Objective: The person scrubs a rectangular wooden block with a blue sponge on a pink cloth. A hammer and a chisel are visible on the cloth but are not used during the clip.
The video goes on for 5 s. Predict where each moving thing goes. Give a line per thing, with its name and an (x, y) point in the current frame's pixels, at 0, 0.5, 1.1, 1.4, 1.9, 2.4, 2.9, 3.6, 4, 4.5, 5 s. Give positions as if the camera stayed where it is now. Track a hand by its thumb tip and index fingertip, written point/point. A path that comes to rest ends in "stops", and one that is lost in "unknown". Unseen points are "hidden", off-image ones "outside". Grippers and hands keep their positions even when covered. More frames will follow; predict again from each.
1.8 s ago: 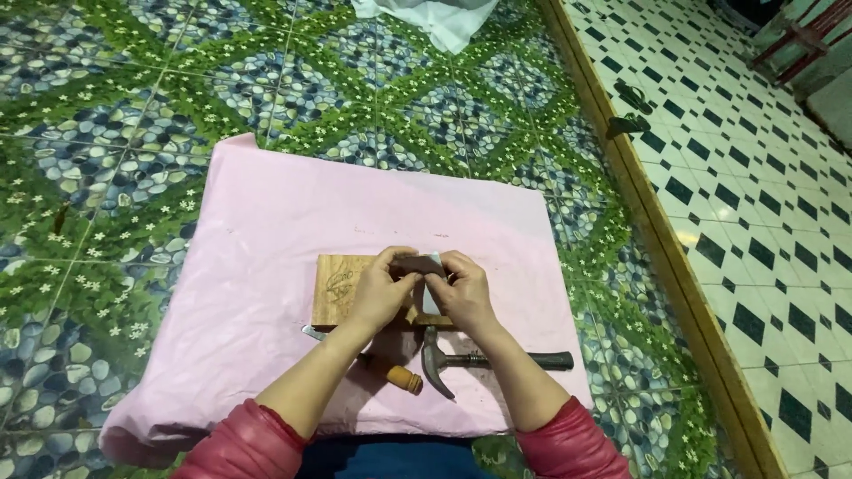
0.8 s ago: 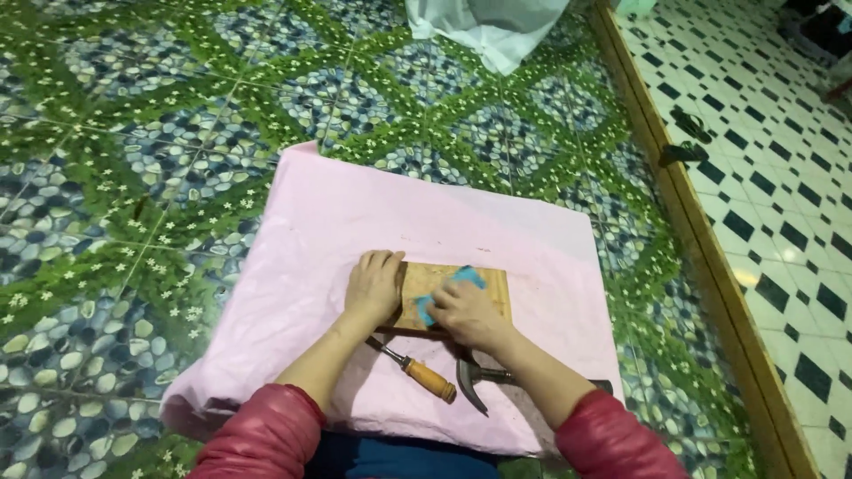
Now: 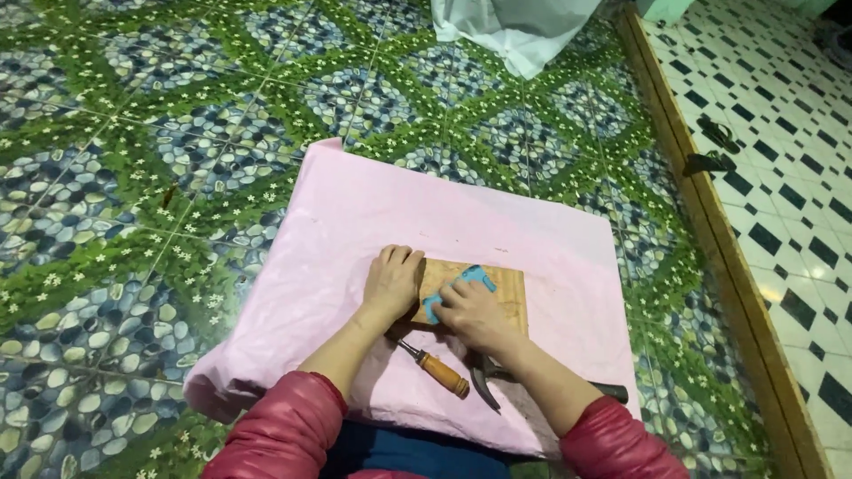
blue sanding sponge: (459, 293) (485, 282) (466, 269) (487, 271) (511, 274) (503, 290) (507, 303) (499, 300) (494, 283) (462, 286) (452, 288)
left hand: (416, 266)/(421, 255) (412, 270)/(421, 258) (404, 260)/(407, 247) (395, 266)/(405, 251) (399, 268)/(409, 259) (400, 267)/(409, 259) (401, 268)/(410, 259) (400, 268)/(410, 259) (404, 269)/(410, 262) (403, 269)/(410, 266) (404, 268)/(408, 273)
right hand: (443, 309)/(442, 309) (460, 300)/(461, 296) (443, 289)/(443, 284) (466, 282)/(459, 280) (486, 292)/(482, 283) (498, 305)/(492, 298) (500, 314)/(496, 306) (494, 315)/(492, 305) (488, 299)/(490, 291) (462, 294)/(459, 293) (439, 292)/(439, 296)

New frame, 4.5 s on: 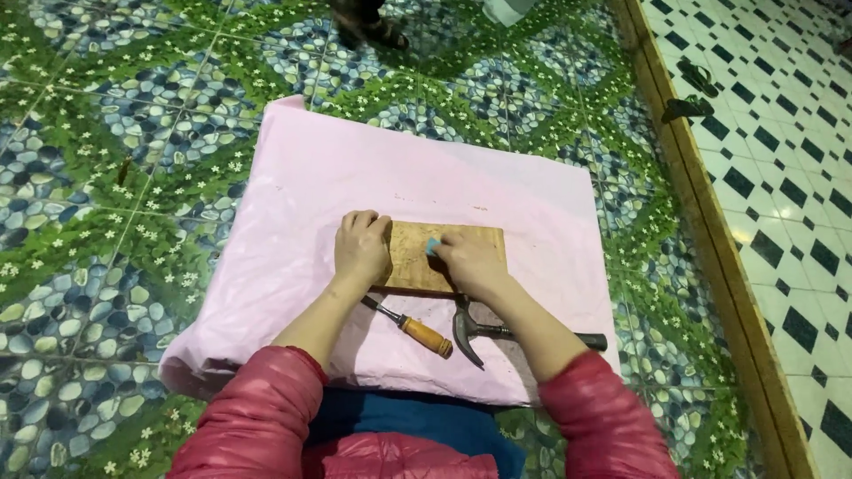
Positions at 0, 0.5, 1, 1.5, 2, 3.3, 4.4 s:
blue sanding sponge: (441, 247) (430, 251) (426, 255) (424, 255) (432, 235) (481, 271) (478, 273)
right hand: (441, 256)/(438, 255) (417, 255)/(417, 259) (412, 262)/(409, 266) (407, 263)/(409, 266) (407, 255)/(409, 248) (480, 280)/(475, 275) (468, 276)/(464, 275)

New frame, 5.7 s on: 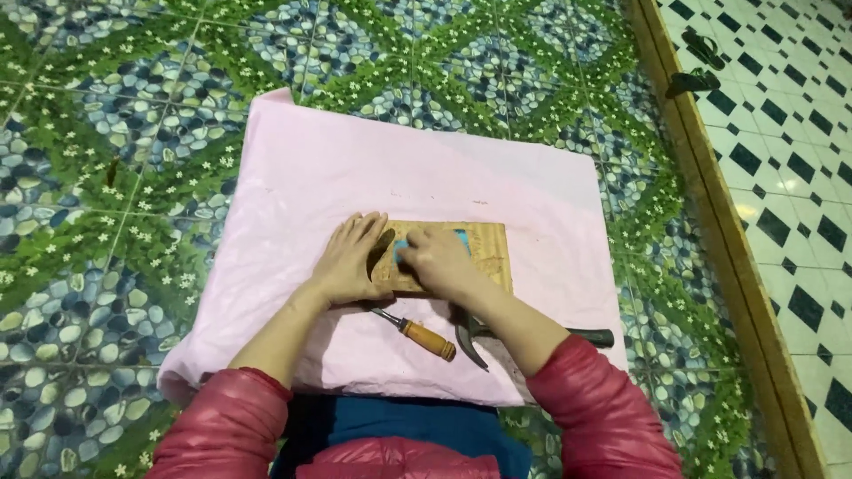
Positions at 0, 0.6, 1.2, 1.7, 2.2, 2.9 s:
blue sanding sponge: (433, 246) (424, 259) (452, 222) (481, 246) (474, 263) (489, 277)
right hand: (409, 258)/(404, 258) (401, 270)/(404, 268) (420, 246)/(426, 239) (480, 254)/(477, 254) (468, 268)/(471, 269) (480, 280)/(475, 279)

